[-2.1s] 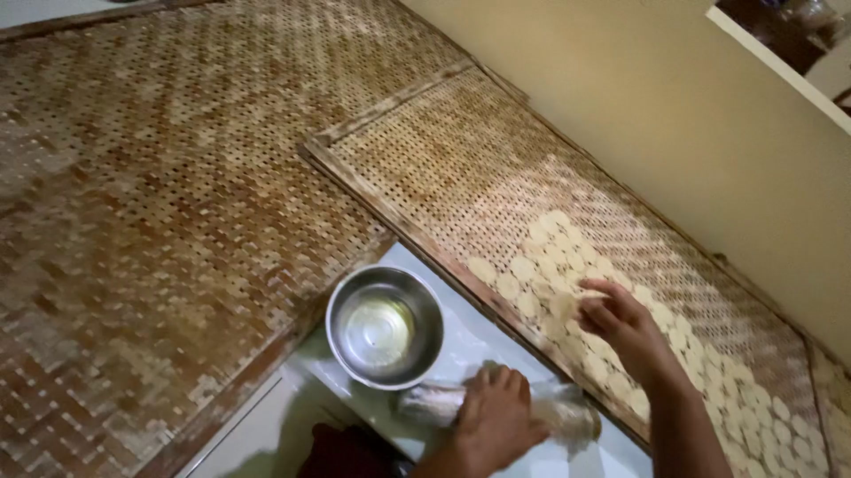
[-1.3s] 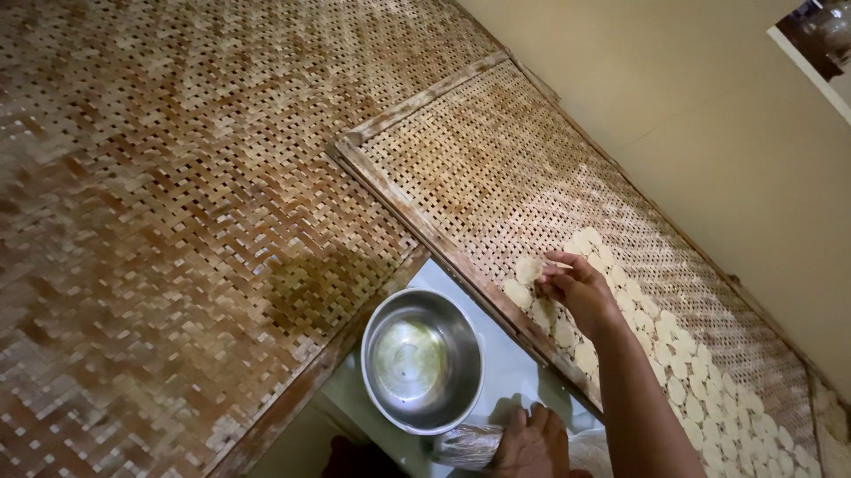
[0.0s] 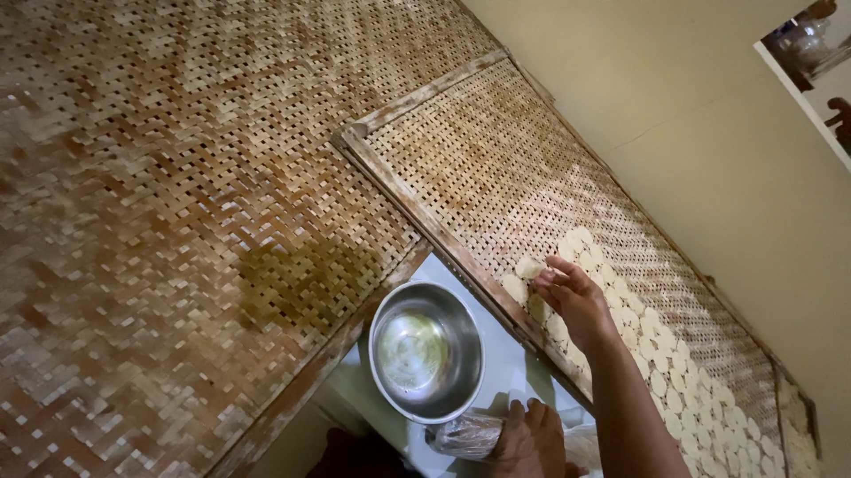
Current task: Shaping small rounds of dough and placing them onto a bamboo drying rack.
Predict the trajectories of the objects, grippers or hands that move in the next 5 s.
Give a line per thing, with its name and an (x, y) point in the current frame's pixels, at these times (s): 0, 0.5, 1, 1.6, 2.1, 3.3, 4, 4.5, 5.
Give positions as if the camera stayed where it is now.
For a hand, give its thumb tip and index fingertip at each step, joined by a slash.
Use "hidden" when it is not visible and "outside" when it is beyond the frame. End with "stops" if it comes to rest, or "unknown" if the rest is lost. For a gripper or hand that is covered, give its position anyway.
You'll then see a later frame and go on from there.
plastic-wrapped rolling pin: (519, 441) (520, 442) (524, 441) (524, 440) (521, 441) (514, 449) outside outside outside
thin dough round: (528, 268) (533, 280) (529, 248) (532, 267) (529, 273) (532, 264) stops
left hand: (581, 462)/(536, 431) (580, 459)/(541, 424) (587, 465)/(541, 426) (582, 456)/(546, 426) (582, 464)/(541, 425) outside/(556, 436) outside outside outside
right hand: (556, 283)/(548, 262) (556, 298)/(546, 268) (555, 264)/(561, 236) (549, 322)/(551, 266) (556, 317)/(535, 274) outside/(578, 435) outside outside outside

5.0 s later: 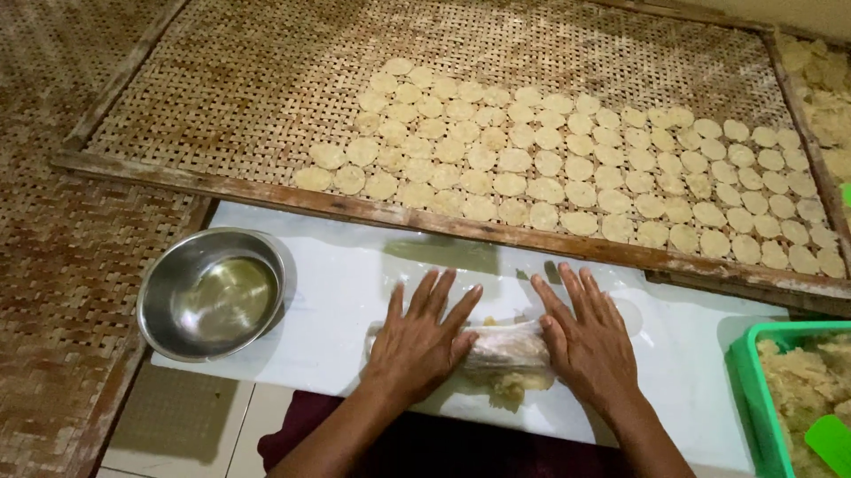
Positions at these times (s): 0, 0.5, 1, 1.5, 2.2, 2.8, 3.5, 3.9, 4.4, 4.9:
plastic-wrapped rolling pin: (489, 348) (495, 311) (495, 304) (488, 330) (488, 299) (480, 331) (483, 305) (487, 299) (484, 324) (486, 285)
left hand: (475, 337)/(474, 287) (468, 270)/(477, 225) (466, 254)/(474, 209) (462, 304)/(474, 262) (463, 252)/(472, 208) (462, 313)/(468, 265) (461, 284)/(467, 240) (462, 271)/(465, 227) (466, 316)/(449, 267) (459, 247)/(464, 205)
right hand: (542, 320)/(540, 279) (537, 262)/(540, 229) (537, 251)/(541, 214) (532, 298)/(540, 255) (528, 250)/(537, 211) (526, 315)/(544, 267) (526, 287)/(538, 246) (537, 281)/(533, 240) (543, 314)/(547, 268) (529, 249)/(533, 208)

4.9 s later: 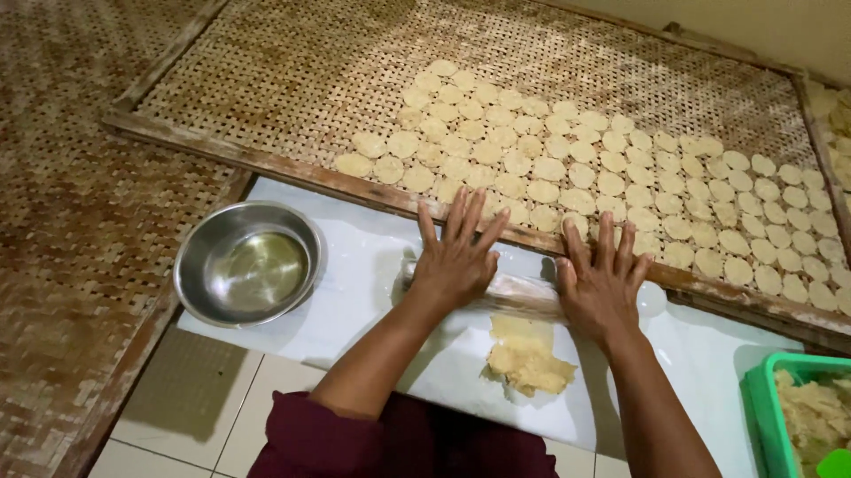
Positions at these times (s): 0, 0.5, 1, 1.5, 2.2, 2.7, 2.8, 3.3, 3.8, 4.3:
plastic-wrapped rolling pin: (516, 292) (512, 317) (519, 291) (470, 227) (466, 246) (496, 323) (494, 338) (504, 298) (502, 305) (497, 330)
left hand: (493, 252)/(502, 211) (500, 301)/(492, 256) (493, 310)/(475, 266) (443, 259)/(420, 223) (447, 278)/(420, 247) (471, 341)/(453, 303) (472, 355)/(457, 315) (493, 264)/(489, 217) (487, 277)/(490, 233) (488, 318)/(478, 264)
right hand: (562, 261)/(569, 221) (566, 308)/(571, 264) (620, 290)/(626, 248) (553, 306)/(523, 282) (553, 377)/(516, 327) (581, 316)/(574, 279) (550, 320)/(548, 280) (551, 259)/(557, 223) (548, 280)/(555, 244) (544, 316)/(560, 271)

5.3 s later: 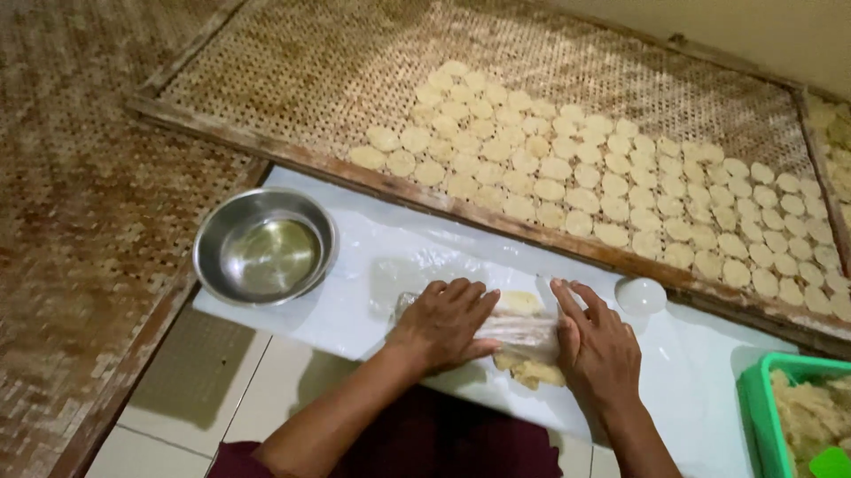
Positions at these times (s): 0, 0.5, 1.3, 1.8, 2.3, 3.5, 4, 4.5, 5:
plastic-wrapped rolling pin: (505, 331) (520, 282) (516, 297) (514, 302) (517, 267) (405, 297) (399, 292) stops
small translucent round cutter: (642, 296) (642, 296) (642, 296) (642, 296) (642, 296) (623, 307) (539, 299) (514, 291) (527, 289)
left hand: (498, 343)/(491, 289) (506, 257)/(511, 214) (502, 275)/(511, 233) (501, 276)/(499, 233) (500, 234)/(499, 194) (401, 328)/(367, 299) (462, 284)/(437, 242) (462, 280)/(432, 239) (463, 277)/(431, 239)
right hand: (559, 317)/(557, 283) (566, 260)/(575, 226) (561, 283)/(573, 242) (558, 278)/(568, 244) (558, 235)/(572, 203) (614, 328)/(620, 294) (547, 320)/(533, 278) (526, 308)/(509, 267) (540, 304)/(524, 263)

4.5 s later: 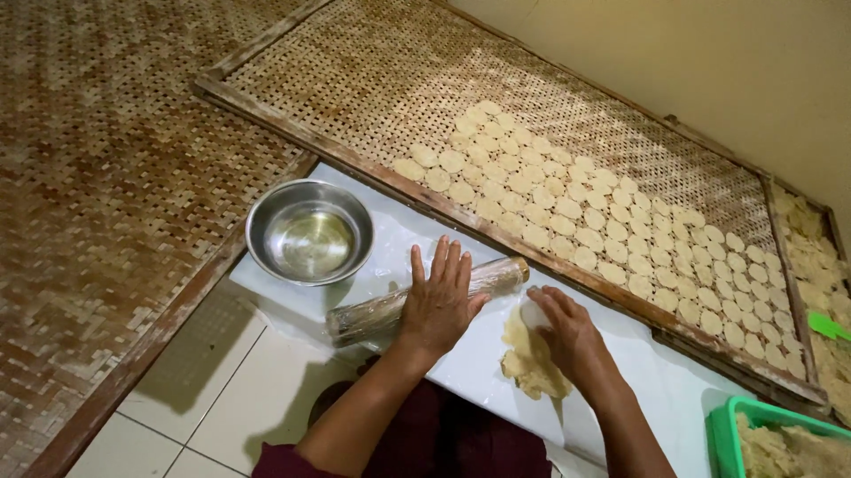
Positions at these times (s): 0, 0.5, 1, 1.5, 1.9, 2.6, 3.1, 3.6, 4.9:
thin dough round: hidden hidden hidden hidden hidden (535, 321) (535, 321) (535, 320) (570, 296)
small translucent round cutter: (536, 313) (549, 313) (532, 316) (532, 317) (534, 319) (573, 311) (599, 325) (623, 339) (623, 339)
right hand: (539, 332)/(530, 292) (554, 330)/(544, 290) (540, 334)/(529, 295) (539, 333)/(526, 298) (539, 332)/(529, 296) (568, 329)/(564, 289) (576, 336)/(574, 316) (537, 330)/(535, 314) (595, 295)/(583, 272)

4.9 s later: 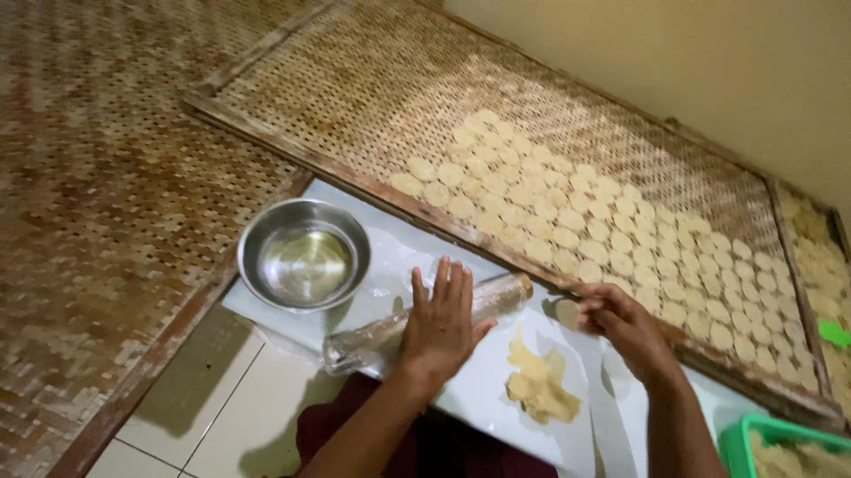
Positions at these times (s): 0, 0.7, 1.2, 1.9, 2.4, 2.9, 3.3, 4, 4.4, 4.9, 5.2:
plastic-wrapped rolling pin: (428, 321) (448, 330) (457, 327) (464, 329) (454, 327) (436, 313) (462, 337) (517, 363) (527, 340) (532, 332) (532, 344)
thin dough round: (569, 313) (425, 139) (426, 144) (430, 146) (438, 145) stops
left hand: (495, 322)/(464, 274) (512, 317)/(483, 279) (495, 299)/(490, 276) (496, 311)/(499, 278) (507, 310)/(492, 283) (461, 316)/(474, 265) (504, 360)/(521, 304) (515, 350)/(512, 321) (517, 308)/(524, 266) (520, 294)/(530, 260) (518, 316)/(524, 279)
right hand: (595, 313)/(581, 289) (442, 124)/(433, 120) (444, 134)/(438, 129) (455, 142)/(434, 131) (464, 150)/(439, 130) (592, 264)/(584, 244) (557, 366)/(546, 304) (584, 390)/(578, 374) (602, 338)/(598, 304) (600, 318)/(604, 287) (604, 342)/(604, 304)

